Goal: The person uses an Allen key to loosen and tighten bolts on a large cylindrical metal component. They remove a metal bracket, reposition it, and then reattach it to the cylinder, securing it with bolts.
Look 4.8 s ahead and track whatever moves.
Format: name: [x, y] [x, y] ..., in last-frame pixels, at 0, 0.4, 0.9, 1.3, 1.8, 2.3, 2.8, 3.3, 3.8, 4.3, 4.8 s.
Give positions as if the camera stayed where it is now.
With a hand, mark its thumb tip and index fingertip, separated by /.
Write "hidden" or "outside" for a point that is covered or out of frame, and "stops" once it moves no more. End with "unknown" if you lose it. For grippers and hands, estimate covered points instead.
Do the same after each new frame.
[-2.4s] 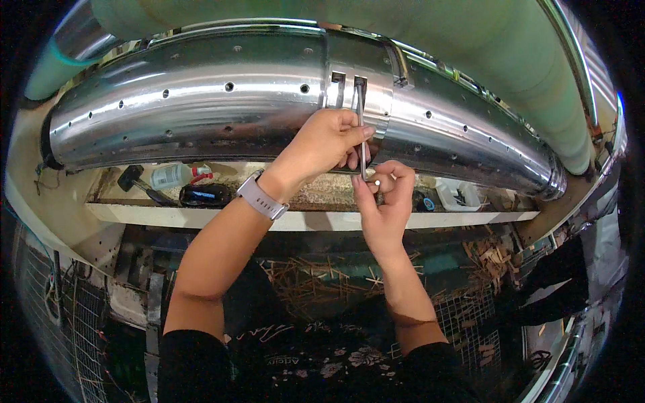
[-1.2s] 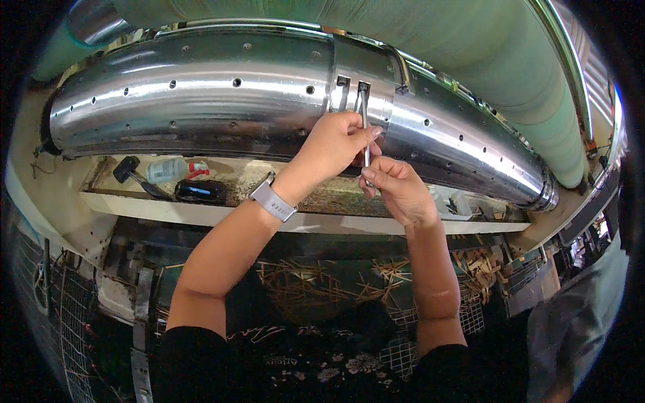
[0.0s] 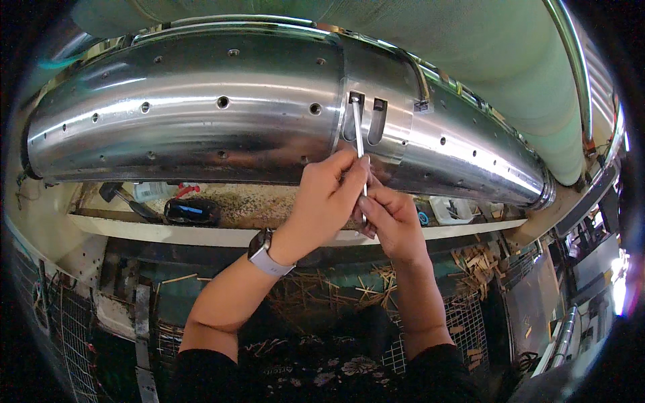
silver Allen key: [361, 156] [359, 155] [353, 159] [358, 157] [360, 162] [360, 171] [357, 166] [355, 163] [356, 161] [349, 167] [344, 166]
left hand: [365, 163]/[363, 176] [362, 162]/[359, 175] [357, 165]/[356, 180] [359, 162]/[363, 180] [358, 152]/[365, 177] [376, 166]/[373, 176] [368, 157]/[370, 178] [363, 150]/[370, 169] [360, 146]/[369, 164] [355, 143]/[365, 165] [354, 144]/[361, 165]
right hand: [360, 201]/[355, 214] [360, 198]/[358, 216] [349, 202]/[350, 221] [344, 208]/[343, 215] [362, 225]/[336, 203] [352, 216]/[374, 205] [357, 218]/[350, 215] [363, 208]/[361, 181] [334, 203]/[341, 192] [352, 199]/[327, 201] [343, 193]/[332, 207]

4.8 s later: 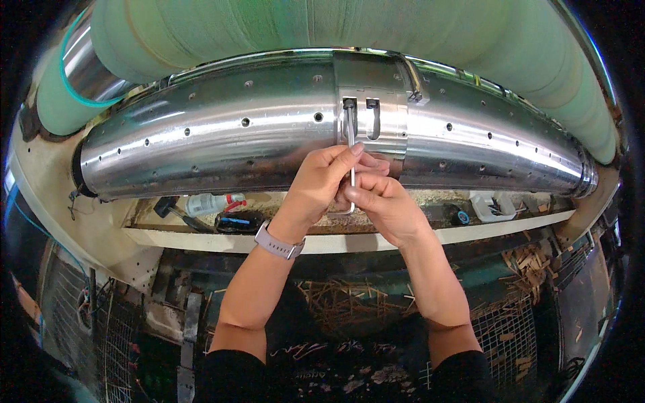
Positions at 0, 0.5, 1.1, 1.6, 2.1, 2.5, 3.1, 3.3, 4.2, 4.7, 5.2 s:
silver Allen key: [352, 166] [350, 169] [350, 161] [353, 156] [353, 156] [358, 153] [354, 152] [355, 147] [354, 155] [371, 151] [347, 145]
curved steel bracket with two slots: [371, 123] [372, 120] [370, 122] [372, 117] [370, 119] [372, 117] [373, 114] [372, 116] [373, 137] [381, 130] [358, 129]
left hand: [358, 145]/[372, 164] [356, 140]/[373, 162] [354, 132]/[371, 150] [356, 126]/[376, 153] [357, 128]/[375, 150] [360, 129]/[379, 152] [359, 129]/[380, 150] [369, 134]/[376, 156] [360, 131]/[364, 143] [374, 135]/[375, 153] [354, 148]/[350, 164]
right hand: [352, 189]/[345, 203] [356, 178]/[344, 193] [360, 165]/[345, 176] [359, 165]/[345, 185] [358, 163]/[344, 180] [359, 167]/[350, 182] [359, 164]/[350, 174] [362, 164]/[357, 175] [371, 210]/[348, 217] [380, 190]/[358, 190] [358, 191]/[343, 193]

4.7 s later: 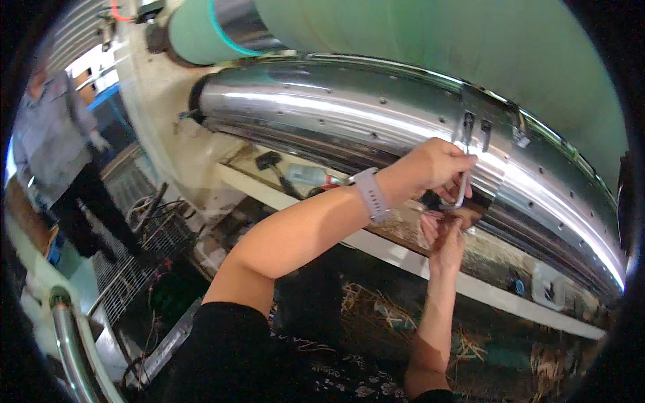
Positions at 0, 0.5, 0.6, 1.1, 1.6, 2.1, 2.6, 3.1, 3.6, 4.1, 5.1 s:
silver Allen key: [466, 169] [449, 156] [449, 155] [438, 148] [432, 153] [436, 153] [436, 155] [437, 147] [450, 159] [452, 160] [462, 166]
curved steel bracket with two slots: [479, 159] [461, 151] [462, 152] [460, 151] [459, 150] [460, 150] [461, 147] [462, 153] [470, 155] [474, 153] [476, 145]
left hand: [473, 155]/[468, 173] [453, 160]/[446, 173] [458, 159]/[446, 170] [449, 145]/[439, 154] [448, 133]/[443, 146] [449, 131]/[447, 146] [455, 135]/[449, 148] [458, 134]/[447, 143] [459, 129]/[462, 150] [460, 127]/[462, 149] [471, 137]/[468, 153]
right hand: [461, 215]/[442, 209] [442, 209]/[429, 207] [443, 209]/[431, 207] [445, 206]/[429, 207] [444, 205]/[430, 205] [446, 205]/[430, 204] [442, 206]/[432, 204] [447, 210]/[436, 207] [454, 211]/[434, 208] [455, 190]/[431, 181] [478, 190]/[467, 186]

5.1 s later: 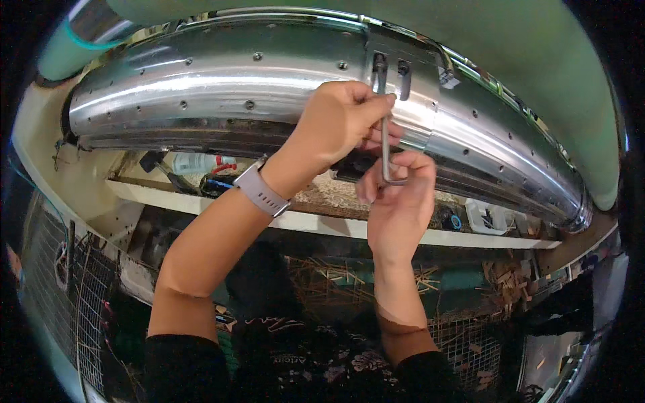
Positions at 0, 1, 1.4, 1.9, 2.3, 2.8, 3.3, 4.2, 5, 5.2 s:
silver Allen key: [385, 136] [372, 131] [378, 129] [386, 133] [377, 130] [391, 153] [364, 64] [466, 230] [445, 231] [485, 192]
curved steel bracket with two slots: [401, 106] [399, 109] [398, 108] [398, 104] [397, 103] [395, 109] [393, 115] [389, 112] [381, 105] [386, 104]
left hand: [395, 97]/[389, 115] [388, 90]/[384, 113] [395, 93]/[387, 117] [392, 87]/[390, 115] [388, 87]/[392, 114] [389, 85]/[393, 114] [386, 141]/[397, 126] [395, 176]/[414, 157] [387, 173]/[403, 165] [391, 178]/[404, 169]
right hand: [415, 171]/[397, 162] [384, 135]/[357, 137] [376, 126]/[368, 139] [385, 114]/[361, 125] [387, 119]/[363, 128] [385, 149]/[380, 153] [388, 75]/[393, 65] [460, 231]/[462, 218] [452, 242]/[446, 244] [468, 216]/[461, 210]

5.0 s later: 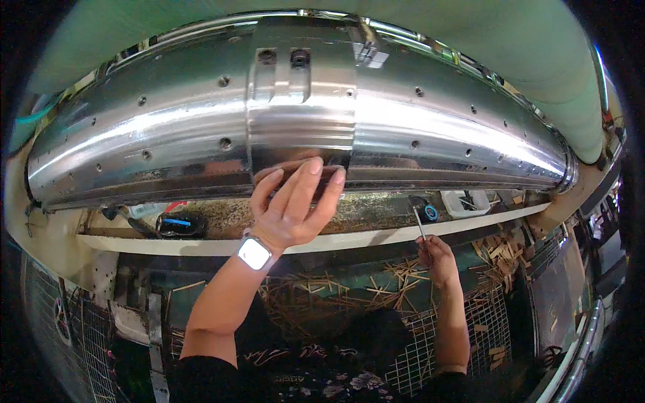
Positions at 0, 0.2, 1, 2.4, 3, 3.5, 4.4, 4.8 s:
silver Allen key: [420, 227] [453, 189] [334, 120] [335, 107] [332, 91] [325, 76] [321, 81] [344, 94]
curved steel bracket with two slots: [302, 109] [309, 105] [315, 109] [308, 103] [303, 91] [305, 83] [303, 102] [301, 103]
large perforated steel cylinder: [312, 109] [312, 109] [312, 109] [312, 109] [317, 111] [309, 107] [252, 121] [252, 121]
left hand: [326, 187]/[341, 176] [331, 192]/[342, 181] [365, 212]/[337, 175] [345, 155]/[346, 108] [340, 122]/[342, 79] [340, 103]/[333, 62] [342, 111]/[340, 64] [345, 113]/[342, 59]
right hand: [429, 238]/[423, 241] [434, 222]/[425, 215] [322, 129]/[348, 142] [335, 175]/[348, 157] [420, 142]/[433, 128] [394, 159]/[403, 152] [294, 126]/[337, 127] [325, 112]/[341, 114]

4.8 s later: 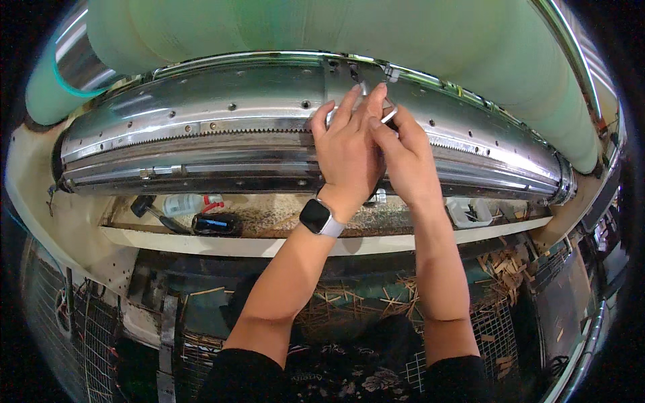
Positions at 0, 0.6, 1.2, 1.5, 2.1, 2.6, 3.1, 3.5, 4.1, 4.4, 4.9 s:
silver Allen key: [383, 111] [395, 101] [389, 104] [388, 106] [382, 116] [390, 124] [387, 115] [390, 119] [386, 114] [387, 114] [391, 123]
left hand: [382, 124]/[383, 89] [375, 101]/[380, 80] [375, 103]/[383, 84] [371, 104]/[383, 83] [375, 110]/[380, 87] [371, 110]/[384, 91] [375, 114]/[385, 86] [375, 111]/[389, 87] stops
right hand: [373, 121]/[380, 124] [414, 89]/[408, 80] [386, 121]/[405, 99] [403, 117]/[397, 103] [363, 118]/[382, 105] [405, 138]/[397, 113] [417, 105]/[381, 141] [379, 131]/[397, 136] [401, 104]/[398, 104] [371, 127]/[387, 148] [412, 118]/[403, 115]

